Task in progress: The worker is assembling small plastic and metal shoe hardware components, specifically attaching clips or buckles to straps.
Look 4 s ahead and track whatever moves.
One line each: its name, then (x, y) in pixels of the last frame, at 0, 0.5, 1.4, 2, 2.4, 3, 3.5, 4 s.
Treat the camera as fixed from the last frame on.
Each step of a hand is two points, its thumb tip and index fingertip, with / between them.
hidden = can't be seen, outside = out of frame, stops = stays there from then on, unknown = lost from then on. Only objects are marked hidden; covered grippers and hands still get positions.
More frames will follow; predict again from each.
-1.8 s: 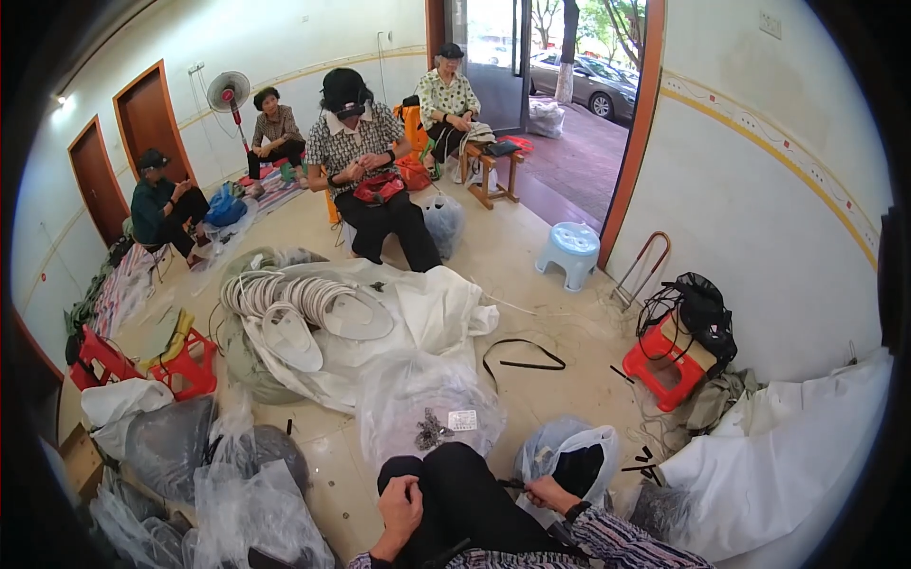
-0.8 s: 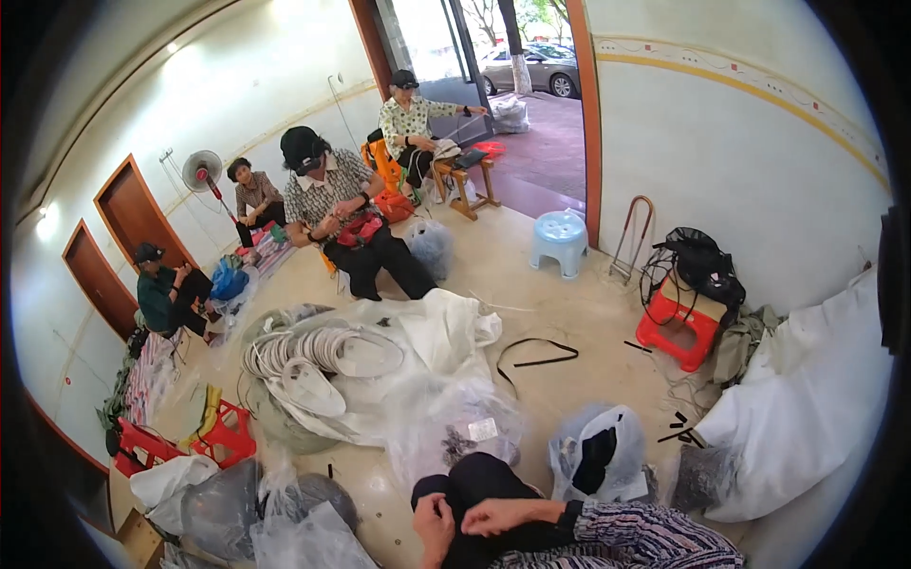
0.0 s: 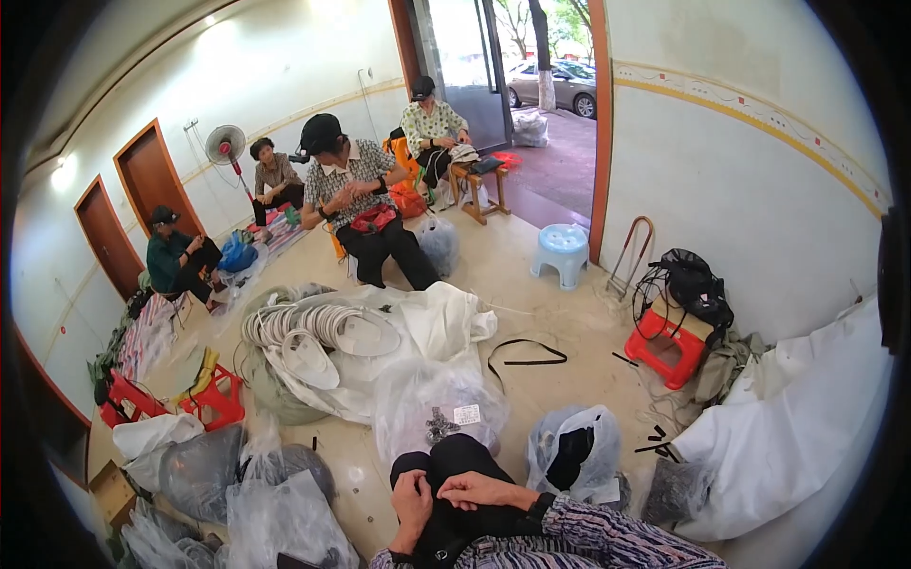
short black strap with metal buckle: (441, 555) (441, 555) (441, 555) (425, 556) (406, 538) outside outside outside
left hand: (422, 479)/(420, 475) (421, 481)/(420, 477) (416, 482)/(416, 477) (442, 561)/(430, 555) (427, 534)/(421, 533) outside outside outside
right hand: (447, 496)/(441, 499) (447, 495)/(441, 498) (449, 492)/(446, 498) (454, 558)/(451, 547) (435, 531)/(437, 527) (426, 531)/(426, 533) stops

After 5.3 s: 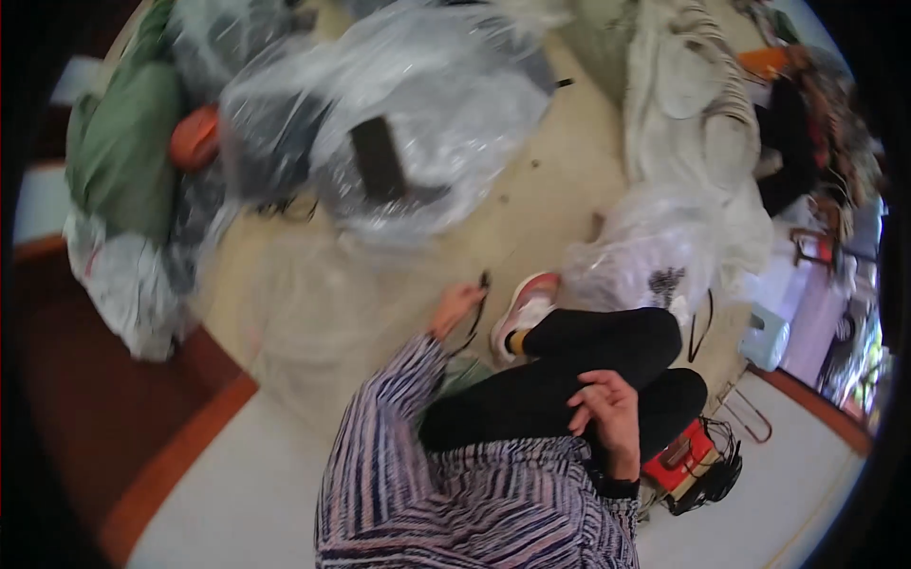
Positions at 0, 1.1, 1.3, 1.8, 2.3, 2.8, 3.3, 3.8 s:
short black strap with metal buckle: (483, 289) (402, 287) (424, 302) (368, 290) hidden hidden hidden hidden
large translucent plastic bag: (342, 313) (307, 362) (301, 368) (301, 368) hidden hidden hidden hidden
left hand: (472, 294)/(468, 300) (417, 280)/(412, 270) (422, 291)/(421, 286) (409, 298)/(398, 285) (522, 255)/(512, 249) (544, 288)/(541, 291) (545, 306)/(541, 298) (562, 329)/(561, 311)
right hand: (583, 391)/(576, 379) (579, 395)/(574, 388) (584, 391)/(579, 384) (575, 400)/(570, 388) (600, 428)/(593, 415) (607, 453)/(606, 447) (615, 388)/(612, 395) (613, 404)/(612, 406)

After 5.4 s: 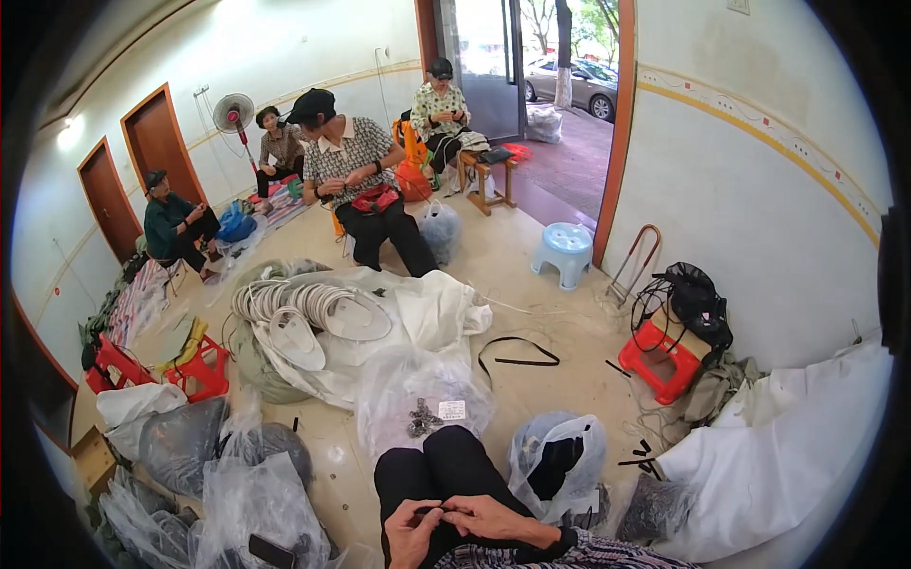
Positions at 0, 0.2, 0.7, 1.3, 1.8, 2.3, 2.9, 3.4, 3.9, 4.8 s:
left hand: (436, 509)/(437, 501) (431, 505)/(434, 499) (406, 510)/(405, 510) (397, 505)/(399, 509) stops
right hand: (445, 516)/(440, 514) (448, 514)/(444, 514) (466, 510)/(461, 509) (458, 501)/(455, 505) stops

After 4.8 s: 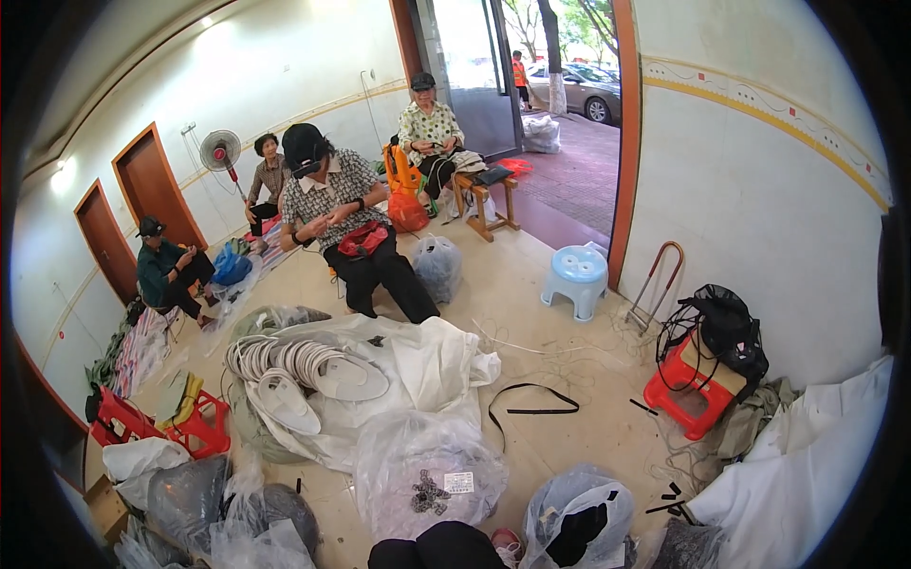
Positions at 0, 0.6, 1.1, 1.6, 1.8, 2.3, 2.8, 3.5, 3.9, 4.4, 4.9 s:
short black strap: hidden hidden hidden (468, 534) (497, 406) (511, 376) (555, 456) (514, 536) (486, 537) (457, 515) (435, 515)
small metal buckle: hidden hidden hidden hidden hidden hidden hidden hidden (449, 495) (409, 497) (414, 568)
left hand: outside outside outside outside outside outside outside (433, 509)/(431, 503) (450, 510)/(450, 505) (407, 498)/(409, 494) outside/(415, 567)
right hand: outside outside outside (468, 542)/(463, 528) (498, 410)/(487, 394) (516, 386)/(509, 372) (567, 459)/(559, 452) (513, 538)/(517, 535) (487, 543)/(494, 540) (462, 526)/(465, 530) (445, 527)/(447, 527)

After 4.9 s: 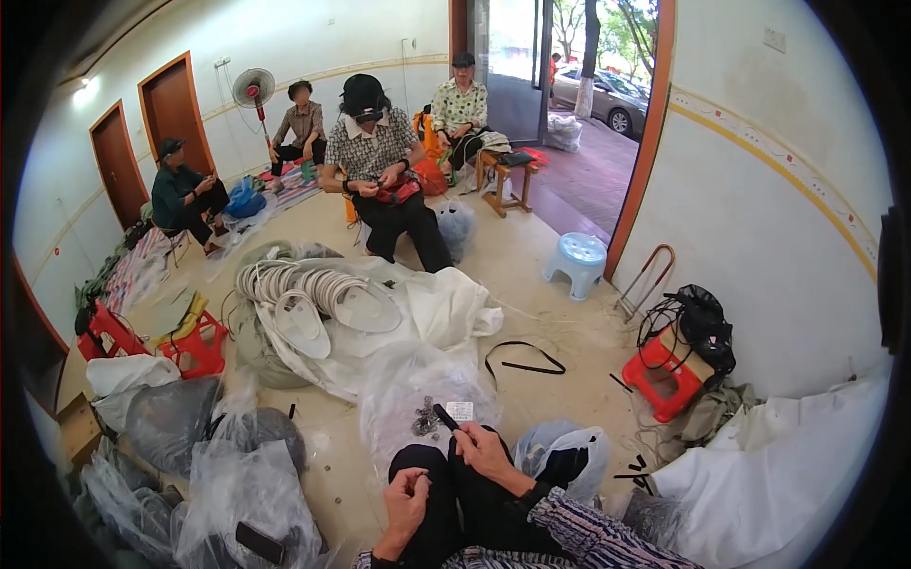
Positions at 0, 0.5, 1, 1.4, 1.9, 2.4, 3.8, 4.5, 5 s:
short black strap: (450, 422) (448, 423) (442, 423) (445, 420) (447, 420) (415, 295) (482, 440) (498, 456) (532, 434)
left hand: (425, 477)/(425, 473) (437, 478)/(436, 472) (433, 476)/(431, 470) (439, 474)/(436, 469) (441, 476)/(439, 471) (435, 477)/(432, 472) (470, 435)/(468, 419) (439, 331)/(459, 341) (502, 372)/(511, 375)
right hand: (458, 434)/(458, 436) (456, 436)/(456, 438) (450, 433)/(449, 436) (453, 433)/(452, 436) (456, 433)/(455, 435) (413, 292)/(412, 295) (485, 436)/(478, 439) (490, 465)/(487, 465) (524, 429)/(516, 430)

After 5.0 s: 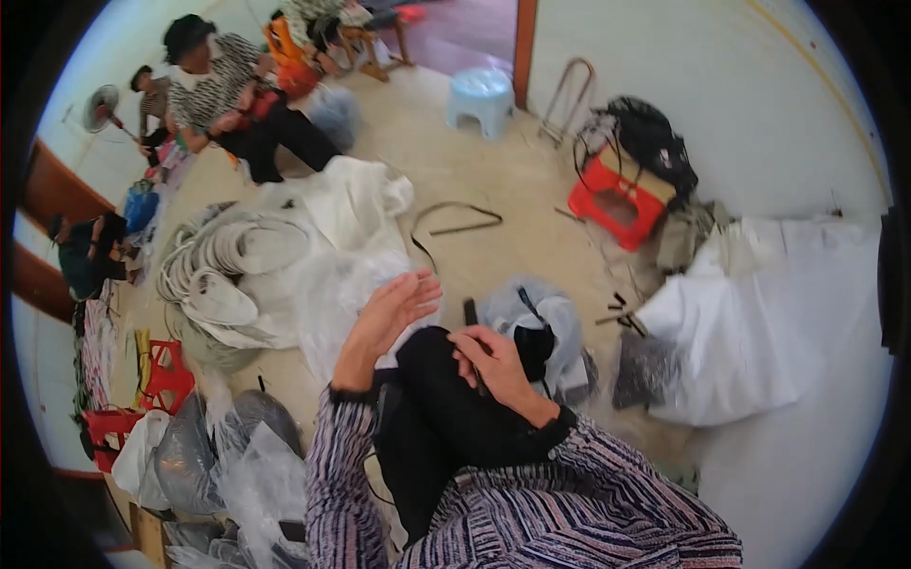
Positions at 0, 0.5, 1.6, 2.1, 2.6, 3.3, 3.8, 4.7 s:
short black strap: (474, 341) (436, 351) hidden hidden hidden (427, 67) (366, 379) (326, 432)
small metal buckle: hidden hidden (402, 389) hidden hidden (356, 413) (385, 434) hidden
short black strap with metal buckle: hidden hidden (456, 322) (470, 324) (475, 324) (355, 95) (403, 401) (372, 434)
short black strap: hidden hidden (408, 387) (383, 407) (383, 384) (361, 421) (378, 427) (386, 498)
left hand: (410, 277)/(427, 272) (407, 389)/(430, 392) (411, 390)/(417, 388) (378, 411)/(395, 427) (390, 395)/(405, 404) (361, 423)/(374, 420) (398, 450)/(410, 434) (384, 499)/(394, 486)
right hand: (461, 340)/(453, 342) (430, 390)/(425, 379) (413, 416)/(417, 402) (462, 340)/(461, 333) (461, 327)/(466, 322) (397, 91)/(394, 83) (396, 423)/(378, 406) (346, 456)/(329, 432)

